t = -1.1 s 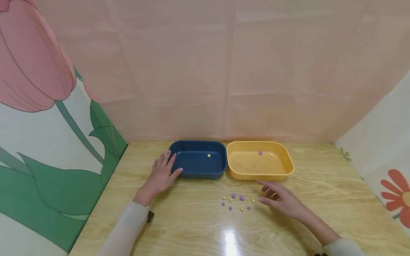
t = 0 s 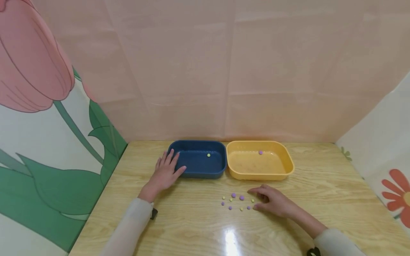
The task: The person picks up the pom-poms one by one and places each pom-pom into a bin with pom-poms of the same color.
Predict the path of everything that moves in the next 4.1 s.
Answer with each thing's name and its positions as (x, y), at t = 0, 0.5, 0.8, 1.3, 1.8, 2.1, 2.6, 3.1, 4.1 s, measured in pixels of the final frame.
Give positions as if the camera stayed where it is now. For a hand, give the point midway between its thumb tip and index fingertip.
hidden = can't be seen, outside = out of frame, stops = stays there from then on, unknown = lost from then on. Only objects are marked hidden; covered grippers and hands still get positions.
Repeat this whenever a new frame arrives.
small yellow pom-pom: (252, 201) (252, 201) (253, 201) (250, 197) (243, 188) (240, 183) (234, 177) (226, 168) (217, 161)
right hand: (258, 200) (259, 201) (260, 203) (257, 199) (251, 190) (248, 186) (242, 178) (234, 170) (224, 162)

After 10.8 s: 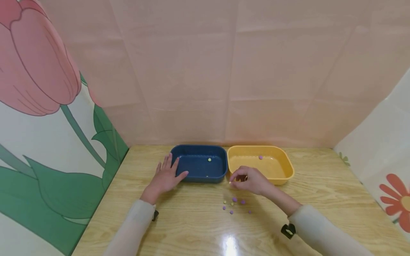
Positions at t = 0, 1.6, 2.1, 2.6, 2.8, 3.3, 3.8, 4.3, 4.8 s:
small yellow pom-pom: (230, 183) hidden (220, 159) (214, 161) stops

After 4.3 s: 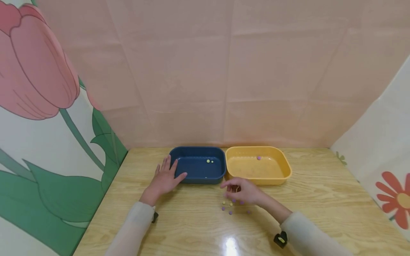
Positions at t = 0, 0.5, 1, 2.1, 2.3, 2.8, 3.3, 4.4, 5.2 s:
small yellow pom-pom: (224, 203) (224, 203) (224, 203) (224, 203) (222, 200) (219, 194) (217, 185) (214, 165) (215, 162)
right hand: (231, 192) (231, 198) (231, 201) (232, 204) (231, 202) (227, 195) (225, 187) (222, 167) (222, 163)

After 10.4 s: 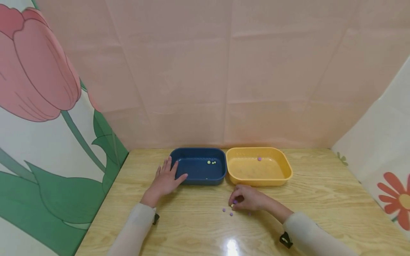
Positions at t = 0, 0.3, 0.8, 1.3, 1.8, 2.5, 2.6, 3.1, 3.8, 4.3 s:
small yellow pom-pom: (232, 206) (230, 204) (224, 197) (221, 189) (218, 182) (214, 172) (213, 170) (213, 166) (212, 163) (211, 168)
right hand: (239, 207) (237, 207) (232, 199) (229, 190) (225, 185) (220, 174) (220, 172) (220, 167) (219, 163) (217, 161)

